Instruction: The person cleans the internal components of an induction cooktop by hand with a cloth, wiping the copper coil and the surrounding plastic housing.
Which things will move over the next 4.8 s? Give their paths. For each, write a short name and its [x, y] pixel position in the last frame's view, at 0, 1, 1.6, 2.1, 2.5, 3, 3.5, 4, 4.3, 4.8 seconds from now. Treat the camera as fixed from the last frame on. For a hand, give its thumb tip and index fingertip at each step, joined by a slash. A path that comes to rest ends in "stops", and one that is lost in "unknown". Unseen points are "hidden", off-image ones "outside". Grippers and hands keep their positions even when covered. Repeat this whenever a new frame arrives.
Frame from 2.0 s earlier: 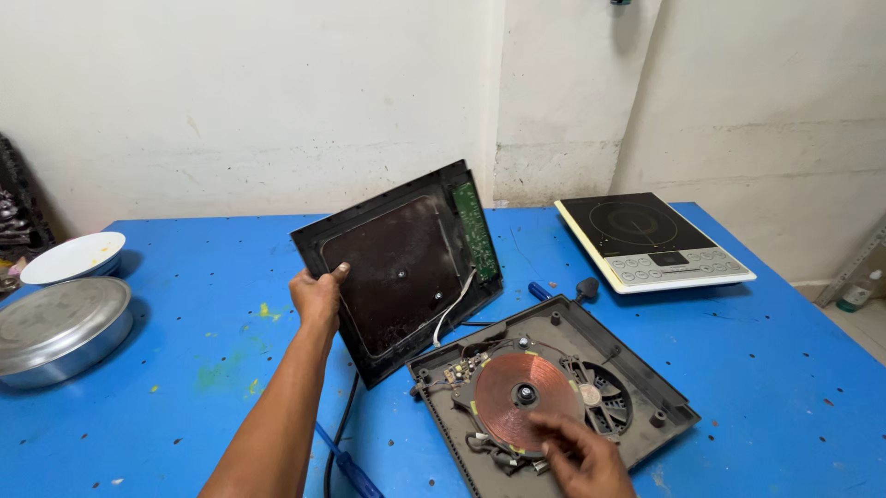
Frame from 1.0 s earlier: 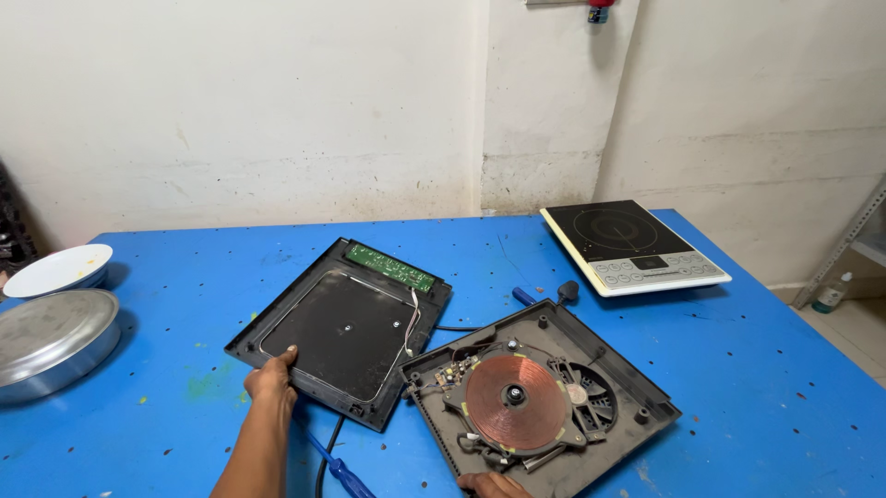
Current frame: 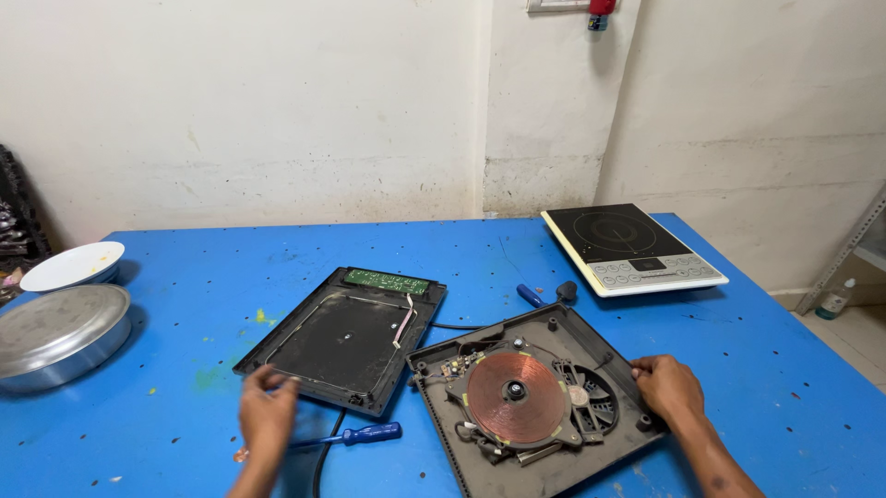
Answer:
cooktop base with copper coil: [536, 398] [534, 413] [531, 411] [528, 380] [516, 374] stops
left hand: [292, 386]/[270, 376] [415, 426]/[413, 433] [417, 415]/[418, 429] [415, 397]/[416, 386] [398, 396]/[420, 404] [395, 399]/[420, 397] [397, 398]/[420, 398] [397, 398]/[421, 412] stops
right hand: [637, 373]/[634, 366] [639, 408]/[631, 416] [641, 406]/[640, 406] [643, 385]/[637, 382] [632, 378]/[635, 374] stops

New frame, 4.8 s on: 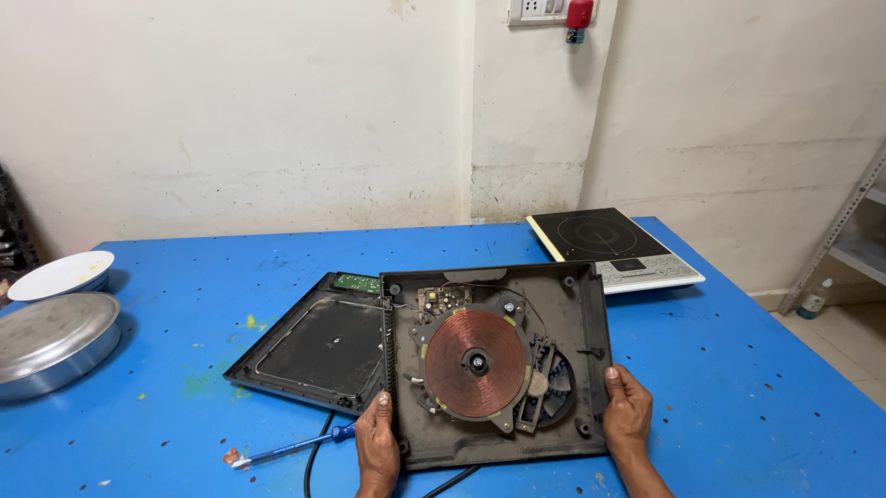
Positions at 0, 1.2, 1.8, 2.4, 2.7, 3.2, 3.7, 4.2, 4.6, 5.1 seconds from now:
right hand: [609, 366]/[604, 365] [487, 399]/[485, 358] [496, 397]/[486, 379] [494, 403]/[481, 364] [485, 402]/[475, 370] [498, 395]/[485, 368] [499, 403]/[480, 370] [493, 405]/[474, 366] [497, 401]/[476, 363] [502, 399]/[489, 359]

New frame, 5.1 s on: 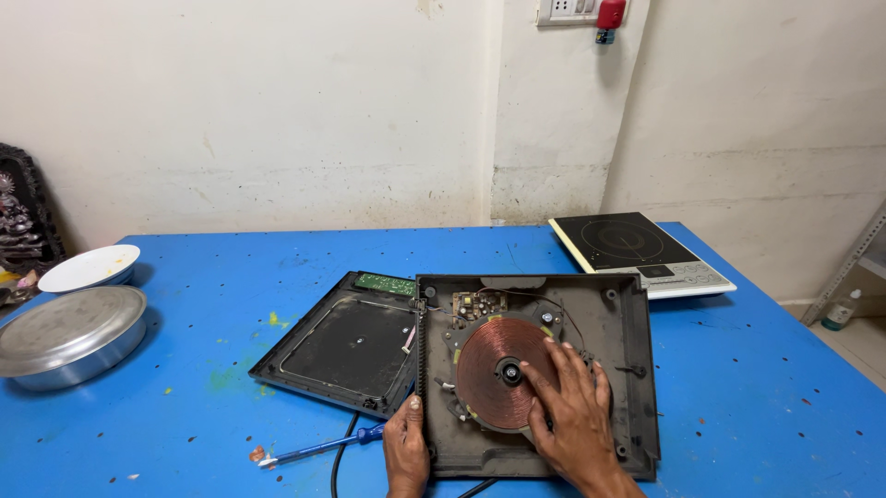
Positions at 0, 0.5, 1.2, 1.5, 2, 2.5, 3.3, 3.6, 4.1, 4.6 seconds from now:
yellow cloth with red and blue stripes: hidden hidden hidden hidden hidden [835, 445] [829, 441] [739, 408] [590, 369] [569, 374]
right hand: [535, 407]/[523, 366] [540, 413]/[518, 379] [542, 413]/[524, 380] [535, 399]/[517, 373] [533, 417]/[515, 380] [539, 423]/[509, 384] [815, 444]/[833, 417] [758, 369]/[793, 375] [587, 312]/[581, 289] [540, 324]/[546, 313]

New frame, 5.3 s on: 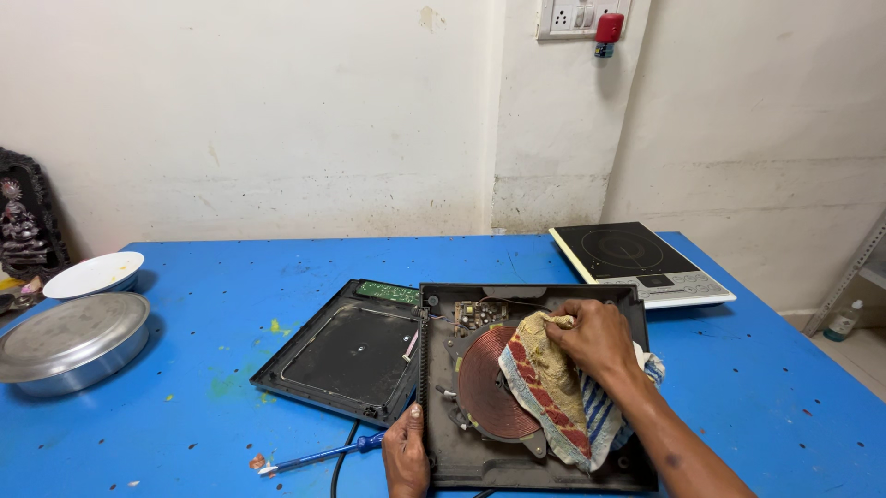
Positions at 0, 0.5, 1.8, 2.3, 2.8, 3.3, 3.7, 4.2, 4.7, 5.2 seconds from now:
yellow cloth with red and blue stripes: [568, 386] [615, 383] [588, 391] [601, 400] [587, 403] [593, 406] [594, 409] [637, 397] [621, 342] [625, 378]
right hand: [554, 327]/[555, 321] [611, 316]/[616, 298] [549, 328]/[560, 322] [578, 324]/[579, 313] [553, 337]/[559, 334] [553, 337]/[559, 333] [550, 338]/[562, 341] [643, 321]/[647, 317] [604, 356]/[566, 310] [636, 320]/[626, 303]

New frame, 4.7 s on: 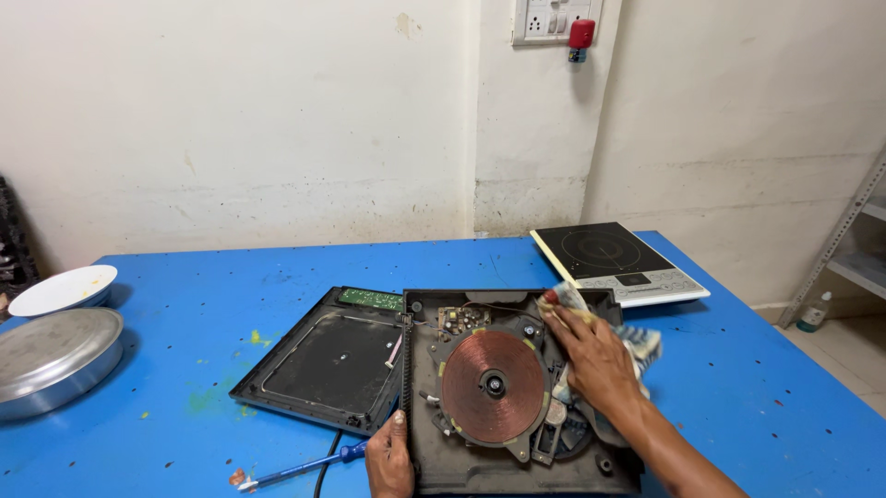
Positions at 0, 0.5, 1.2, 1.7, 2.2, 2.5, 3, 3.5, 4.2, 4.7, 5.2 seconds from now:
cooktop base with copper coil: [519, 391] [521, 392] [533, 404] [507, 395] [505, 404] [513, 412] [515, 422] [521, 421] [519, 430] [520, 427] [517, 423]
yellow cloth with red and blue stripes: [598, 339] [602, 374] [619, 409] [588, 398] [674, 331] [634, 341] [609, 388] [588, 390] [616, 381] [600, 381] [593, 370]
left hand: [397, 410]/[411, 410] [400, 406]/[415, 414] [407, 406]/[419, 416] [389, 409]/[398, 419] [401, 422]/[390, 420] [407, 430]/[390, 419] [404, 431]/[395, 417] [411, 441]/[396, 405] [408, 452]/[392, 410] stops
right hand: [584, 354]/[545, 309] [613, 317]/[603, 301] [613, 376]/[621, 358] [603, 365]/[588, 350] [694, 290]/[692, 270] [643, 299]/[643, 282] [588, 407]/[591, 390] [591, 397]/[593, 378] [577, 378]/[581, 346] [591, 362]/[595, 368] [556, 370]/[530, 359]

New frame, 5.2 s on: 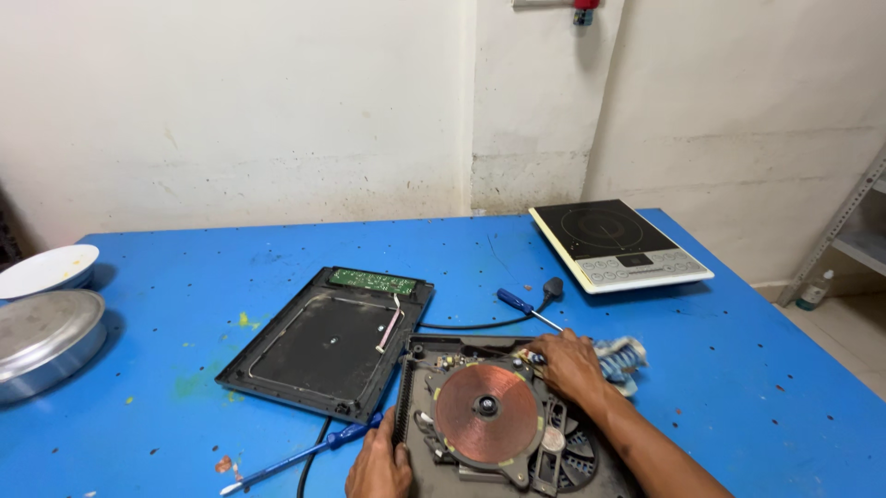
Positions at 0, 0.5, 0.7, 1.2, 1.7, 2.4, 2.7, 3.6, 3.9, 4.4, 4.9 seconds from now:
yellow cloth with red and blue stripes: [595, 364] [626, 379] [576, 348] [600, 372] [483, 341] [537, 323] [487, 342] [436, 333] [470, 329] [590, 181] [609, 177]
right hand: [556, 364]/[529, 351] [598, 350]/[606, 346] [557, 345]/[549, 324] [575, 363]/[569, 348] [480, 354]/[462, 339] [527, 327]/[524, 303] [499, 352]/[472, 339] [453, 346]/[422, 335] [497, 338]/[501, 338] [538, 322]/[532, 315] [536, 255]/[530, 223]

